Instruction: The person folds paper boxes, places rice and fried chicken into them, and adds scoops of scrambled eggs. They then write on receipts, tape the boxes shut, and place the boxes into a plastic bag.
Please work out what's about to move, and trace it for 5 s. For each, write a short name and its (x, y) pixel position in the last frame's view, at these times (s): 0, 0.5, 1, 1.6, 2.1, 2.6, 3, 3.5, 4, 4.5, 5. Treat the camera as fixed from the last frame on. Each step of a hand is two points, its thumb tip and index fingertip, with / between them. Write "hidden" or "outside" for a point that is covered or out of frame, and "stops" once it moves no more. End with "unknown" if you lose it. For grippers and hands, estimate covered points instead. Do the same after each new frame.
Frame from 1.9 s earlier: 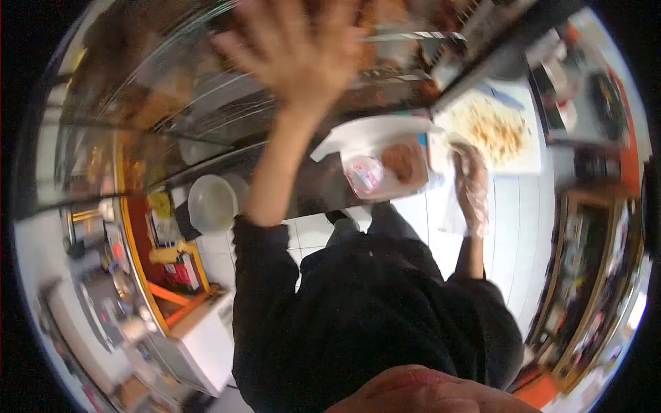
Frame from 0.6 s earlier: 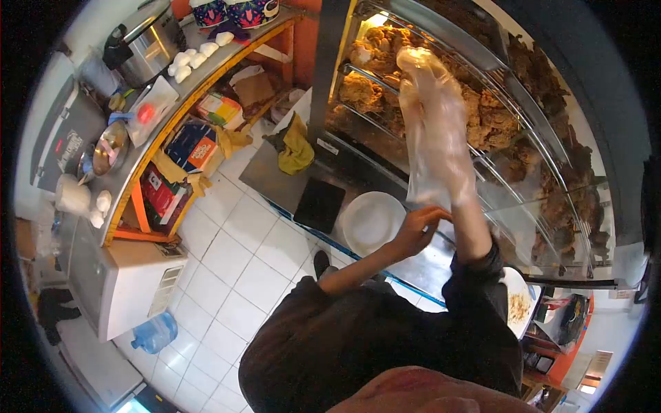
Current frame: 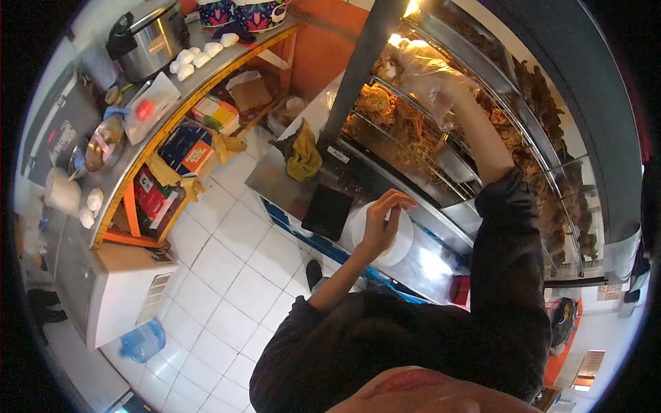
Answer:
fried chicken piece: (398, 62) (404, 61) (442, 132) (523, 319) (544, 317) (560, 315) stops
left hand: (403, 202)/(413, 203) (387, 196)/(399, 198) (393, 193)/(392, 167) (550, 279)/(559, 246) unknown
right hand: (400, 68)/(401, 52) (401, 74)/(405, 56) (443, 147)/(460, 106) (539, 325)/(551, 317) unknown

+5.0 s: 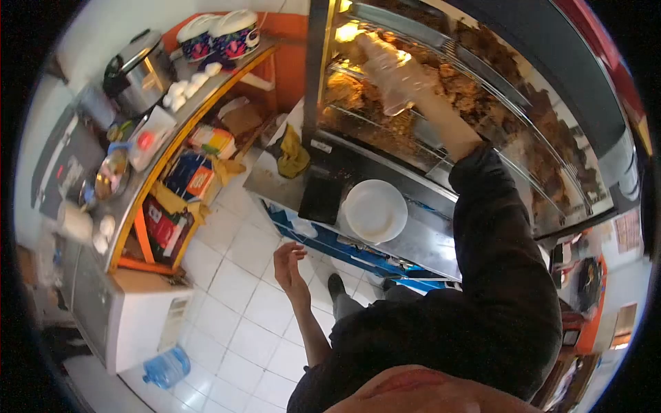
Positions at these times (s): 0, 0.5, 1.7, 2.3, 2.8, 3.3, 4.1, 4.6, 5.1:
fried chicken piece: (362, 50) (425, 84) (565, 229) (558, 226) stops
black stone pestle: (547, 214) (547, 214) (547, 214) (552, 212) (558, 217) (553, 219) (555, 214) (548, 210) (535, 206)
sliding glass warmer door: (533, 176) (533, 176) (520, 156) hidden hidden hidden hidden hidden hidden
left hand: (291, 252)/(295, 244) (351, 228)/(355, 220) (514, 150)/(500, 129) (433, 321)/(406, 320) (410, 321)/(397, 311) (410, 329)/(404, 319) (408, 329)/(404, 315) (424, 347)/(421, 332) unknown
right hand: (383, 97)/(371, 65) (425, 103)/(442, 71) (563, 232)/(566, 229) (553, 213)/(556, 209) (565, 214)/(567, 211) (563, 212)/(564, 212) (567, 210)/(568, 209) (563, 211)/(564, 208) (559, 221)/(564, 207)

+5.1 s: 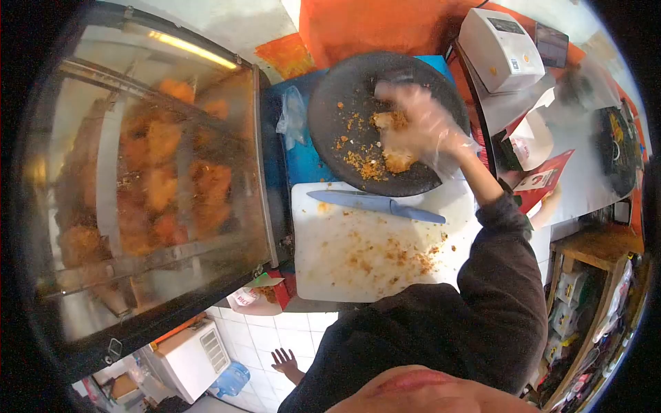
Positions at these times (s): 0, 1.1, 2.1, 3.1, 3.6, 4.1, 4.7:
red paper meal box with rice and chicken: (260, 294) (260, 294) (260, 294) (260, 294) (257, 286) (276, 324) (516, 274)
fried chicken piece: (396, 142) (535, 129) (599, 138) stops
white printed receipt: hidden hidden hidden hidden (469, 364) (582, 288) (547, 118)
white printed receipt: hidden hidden hidden (102, 352) (218, 278) (319, 272) (488, 237)
right hand: (396, 130)/(390, 85) (541, 142)/(538, 131) (275, 137)/(264, 146) (127, 393)/(116, 385) (463, 352)/(472, 342) (581, 279)/(584, 268) (539, 126)/(536, 124)

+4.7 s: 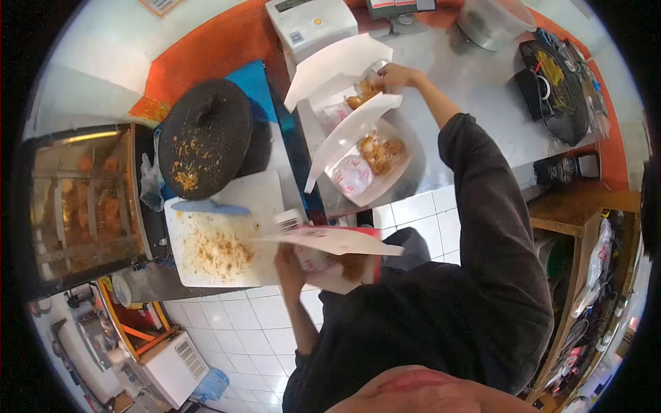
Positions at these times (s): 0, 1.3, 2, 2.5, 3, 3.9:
red paper meal box with rice and chicken: (336, 260) (431, 138) (460, 111) stops
dark-sided paper meal box with rice: (369, 163) (369, 163) (516, 114) stops
dark-sided paper meal box with rice: (346, 105) (493, 79) stops
white printed receipt: (378, 70) (530, 57) (513, 122) (506, 151) (525, 151) (525, 151)
white printed receipt: (289, 222) hidden hidden hidden hidden (473, 104)
left hand: (290, 249)/(291, 240) (421, 126)/(411, 132) (482, 134)/(476, 138) (527, 132)/(527, 128) (524, 141)/(525, 136) (466, 119)/(462, 120)
right hand: (374, 84)/(380, 82) (555, 63)/(551, 54) (534, 123)/(533, 112) (536, 150)/(537, 141) (543, 71)/(541, 69) (468, 5)/(465, 4)

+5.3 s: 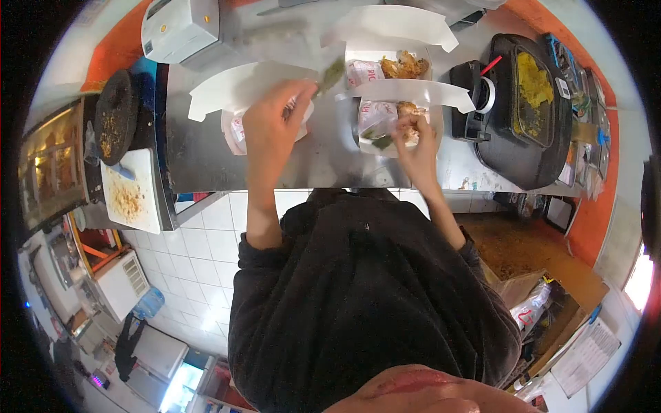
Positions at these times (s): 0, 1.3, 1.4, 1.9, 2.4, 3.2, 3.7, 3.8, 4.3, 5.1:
red paper meal box with rice and chicken: (246, 126) (257, 114) (263, 111) (289, 111) stops
green sauce packet: (332, 74) (357, 51) (357, 51) (357, 51) (357, 51) (357, 51) hidden hidden hidden hidden
left hand: (309, 91)/(307, 86) (268, 165)/(253, 163) (269, 150)/(253, 150) (230, 191)/(222, 189) (242, 207)/(244, 200) (266, 125)/(272, 118) (420, 324)/(433, 322) (414, 359)/(421, 358) (432, 401)/(434, 402) (533, 390)/(540, 389)
right hand: (401, 129)/(405, 120) (291, 132)/(285, 127) (297, 135)/(291, 129) outside outside (313, 204)/(326, 176) (389, 337)/(400, 332) (393, 353)/(402, 350) (441, 379)/(445, 373) (485, 410)/(489, 411)

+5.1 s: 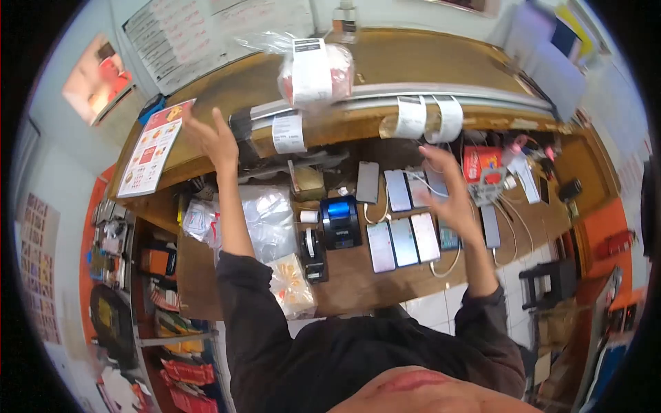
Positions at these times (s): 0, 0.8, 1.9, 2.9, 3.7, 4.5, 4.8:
plastic-bagged meal box with receipt: (315, 72) (386, 36) hidden hidden hidden hidden hidden
left hand: (220, 112)/(192, 106) (221, 103)/(216, 105) (287, 305)/(275, 289) (155, 387)/(154, 383) (112, 340)/(113, 337) (161, 387)/(162, 385) (149, 374)/(151, 372)
right hand: (417, 189)/(424, 162) outside (290, 248)/(285, 251) (138, 354)/(130, 353) (112, 299)/(112, 299) (112, 256)/(113, 254) (114, 255)/(114, 252)

